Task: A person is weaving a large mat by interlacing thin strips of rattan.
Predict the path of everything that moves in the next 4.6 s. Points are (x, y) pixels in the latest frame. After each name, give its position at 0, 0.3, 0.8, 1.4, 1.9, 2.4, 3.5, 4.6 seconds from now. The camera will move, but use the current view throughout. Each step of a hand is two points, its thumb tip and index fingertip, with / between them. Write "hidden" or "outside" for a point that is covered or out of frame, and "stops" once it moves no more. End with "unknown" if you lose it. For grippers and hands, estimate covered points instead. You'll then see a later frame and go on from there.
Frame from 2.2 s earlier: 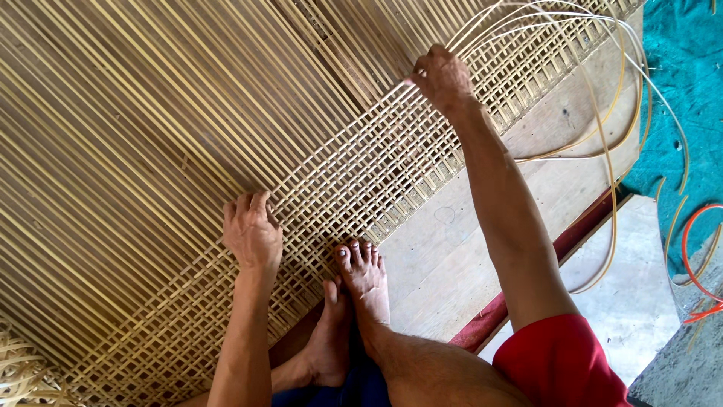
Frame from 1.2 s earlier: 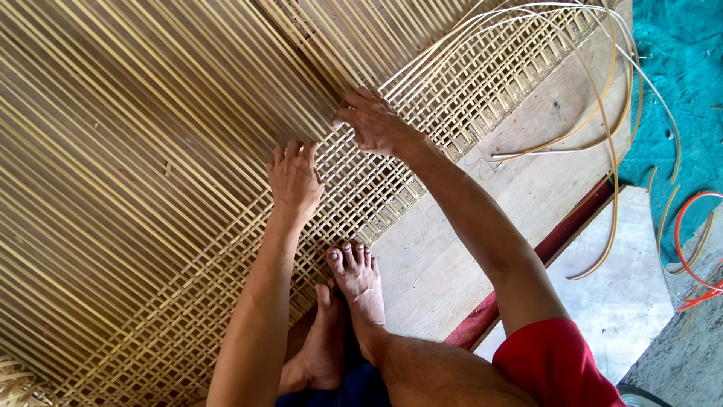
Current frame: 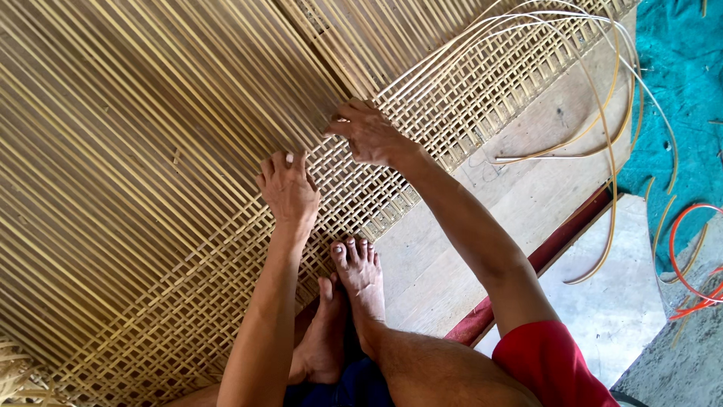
long thin rattan weaving strip: (367, 104) (367, 103) (364, 112) (352, 120) stops
left hand: (300, 170)/(302, 157) (303, 172)/(306, 159) (291, 195)/(302, 177) (251, 212)/(253, 200) (254, 227)/(257, 207) (254, 239)/(256, 215) (261, 236)/(232, 217) (222, 280)/(176, 268)
right hand: (349, 133)/(327, 136) (350, 134)/(330, 136) (333, 151)/(322, 158) (308, 174)/(297, 173) (300, 180)/(284, 181) (292, 203)/(276, 198) (305, 178)/(297, 152) (331, 228)/(330, 187)

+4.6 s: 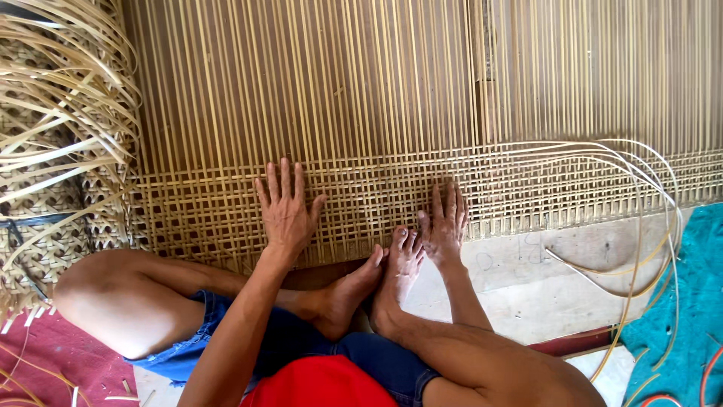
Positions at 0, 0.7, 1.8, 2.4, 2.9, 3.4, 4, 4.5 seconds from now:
left hand: (324, 194)/(298, 164) (360, 182)/(367, 179) (368, 140)/(379, 162) (378, 128)/(382, 152) (384, 132)/(392, 158) (399, 134)/(407, 155) (410, 132)/(416, 157) (419, 131)/(426, 155)
right hand: (419, 212)/(433, 184) (398, 259)/(400, 240) (419, 247)/(411, 236) (420, 245)/(410, 235) (421, 244)/(411, 235) (426, 242)/(416, 233) stops

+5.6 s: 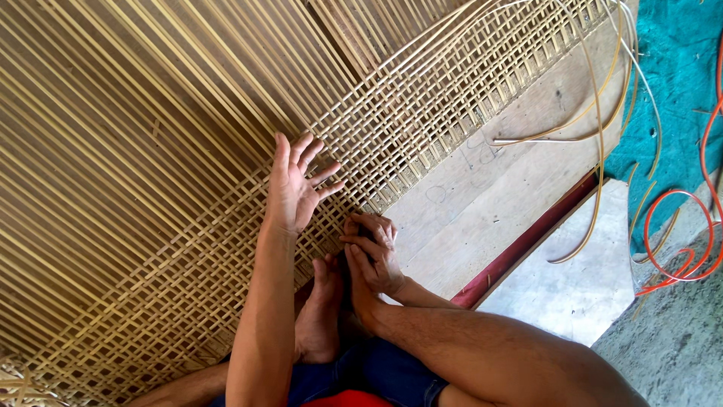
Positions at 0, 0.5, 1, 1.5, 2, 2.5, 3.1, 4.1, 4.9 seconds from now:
long thin rattan weaving strip: (354, 89) (361, 86) (357, 89) (363, 87) (364, 87) (370, 85) (376, 84) (362, 87) (318, 111)
left hand: (279, 134)/(312, 135) (294, 126)/(323, 128) (292, 127)/(324, 128) (314, 124)/(335, 120) (321, 116)/(343, 112) (330, 106)/(349, 104) (346, 103)/(362, 97) (351, 90)/(372, 88) (143, 229)/(216, 208)
right hand: (352, 246)/(341, 238) (359, 243)/(344, 237) (356, 245)/(344, 239) (360, 245)/(348, 239) (361, 247)/(348, 241) (365, 243)/(352, 236) (368, 244)/(353, 239) (360, 246)/(349, 244) (308, 256)/(298, 249)

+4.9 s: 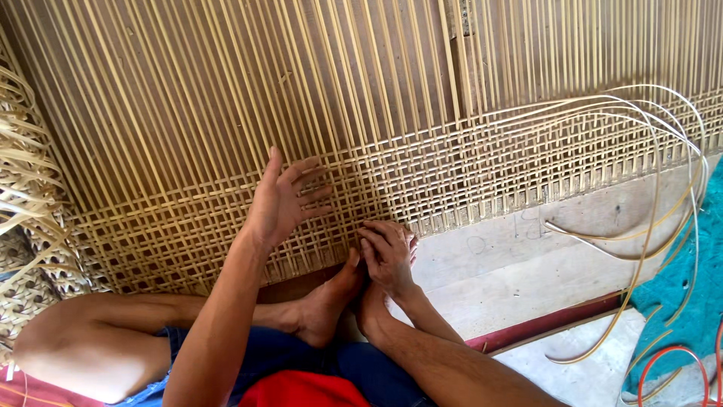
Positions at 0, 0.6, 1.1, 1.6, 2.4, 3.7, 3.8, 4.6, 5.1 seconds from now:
long thin rattan weaving strip: (452, 123) (453, 123) (450, 128) (447, 127) (444, 126) (444, 125) (445, 125) (440, 127) (434, 128)
left hand: (275, 148)/(318, 162) (278, 144)/(317, 162) (283, 151)/(316, 162) (285, 181)/(292, 160) (283, 186)/(291, 176) (301, 205)/(306, 179) (296, 204)/(299, 179) (260, 190)/(269, 172) (256, 187)/(268, 173)
right hand: (361, 240)/(357, 230) (362, 238)/(358, 230) (347, 184)/(339, 176) (336, 171)/(328, 155) (326, 178)/(320, 172) (343, 232)/(335, 226) (343, 232)/(335, 226) (338, 232)/(329, 227) (335, 232)/(327, 227)

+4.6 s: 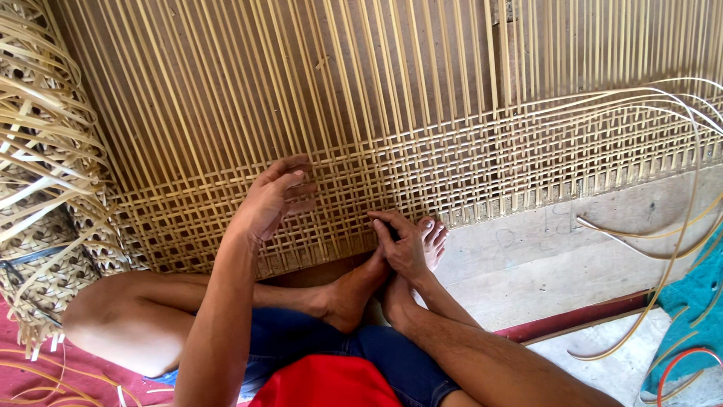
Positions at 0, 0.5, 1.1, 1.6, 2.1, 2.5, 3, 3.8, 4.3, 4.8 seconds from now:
long thin rattan weaving strip: (488, 113) (485, 114) (486, 113) (484, 116) (480, 115) (481, 115) (475, 115) (479, 114) (470, 117) (472, 120)
left hand: (302, 174)/(309, 157) (299, 171)/(308, 157) (285, 176)/(297, 166) (282, 188)/(294, 181) (261, 184)/(272, 180) (261, 175)/(277, 177) (233, 175)/(254, 178) (236, 166)/(258, 172) (210, 170)/(234, 175) (251, 197)/(251, 189)

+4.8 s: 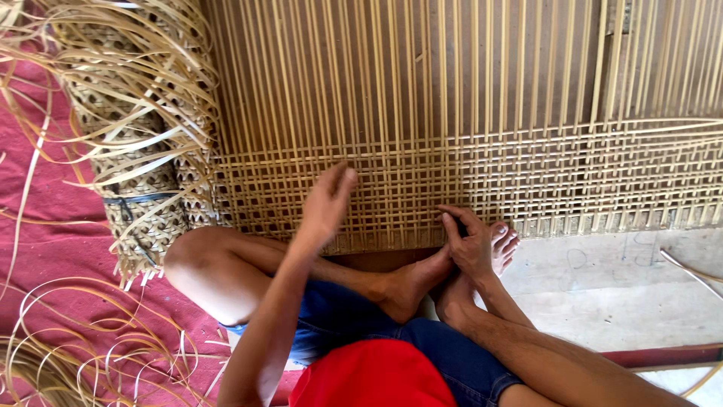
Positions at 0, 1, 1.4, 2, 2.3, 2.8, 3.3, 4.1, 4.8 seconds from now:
left hand: (353, 171)/(344, 166) (307, 180)/(310, 159) (318, 183)/(321, 161) (280, 187)/(283, 167) (290, 184)/(294, 163) (275, 187)/(279, 164) (262, 188)/(263, 165) (253, 194)/(248, 168) (219, 188)/(218, 165)

